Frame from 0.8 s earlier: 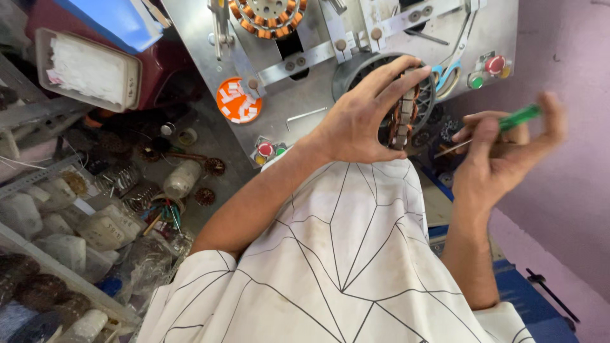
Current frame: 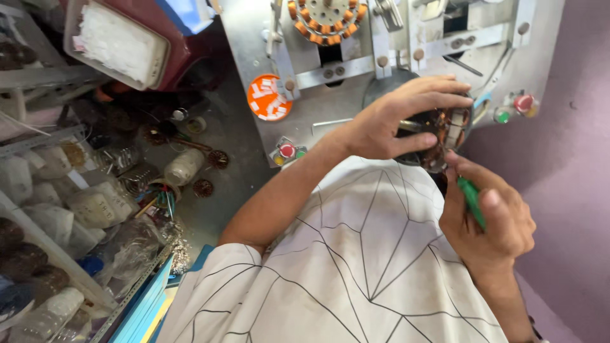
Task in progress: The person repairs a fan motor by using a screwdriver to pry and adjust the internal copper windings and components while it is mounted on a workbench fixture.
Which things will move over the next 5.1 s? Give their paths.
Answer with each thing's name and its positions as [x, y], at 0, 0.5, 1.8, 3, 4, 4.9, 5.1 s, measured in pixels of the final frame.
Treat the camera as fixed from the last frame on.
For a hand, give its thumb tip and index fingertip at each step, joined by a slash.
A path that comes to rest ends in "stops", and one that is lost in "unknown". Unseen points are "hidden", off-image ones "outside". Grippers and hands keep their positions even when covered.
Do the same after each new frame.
copper-wound motor stator with shaft: [452, 131] [448, 121] [446, 133] [446, 137] [438, 141] stops
green-handled screwdriver: [466, 191] [448, 177] [532, 180] [525, 202] [563, 191] [553, 166] [510, 197]
left hand: [429, 139]/[462, 104] [436, 153]/[463, 104] [430, 142]/[460, 113] [435, 141]/[462, 112] [287, 110]/[283, 100] [283, 108]/[282, 104] [275, 109]/[271, 105]
right hand: [448, 171]/[497, 179] [428, 168]/[477, 160] [501, 167]/outside [493, 178]/[567, 213] [530, 190]/[602, 196] [533, 158]/[591, 154] [521, 170]/[530, 154]

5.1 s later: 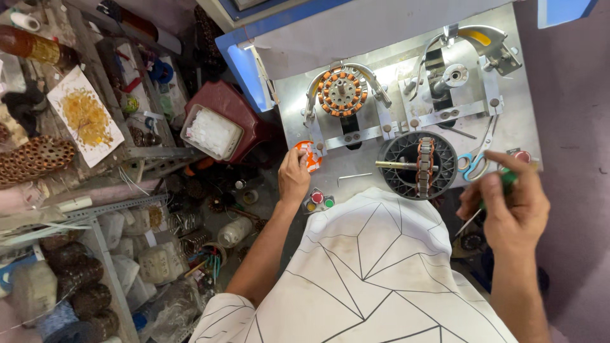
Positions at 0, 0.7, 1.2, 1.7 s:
green-handled screwdriver: [488, 198] [419, 198] [443, 208] [439, 205]
small white insulation piece: hidden [384, 185] [413, 196] [415, 189]
left hand: [304, 157]/[301, 154] [380, 187]/[377, 178] [407, 202]/[407, 190] [409, 193]/[408, 181]
right hand: [490, 174]/[491, 160] [387, 186]/[392, 176] [417, 201]/[425, 195] [415, 192]/[423, 187]

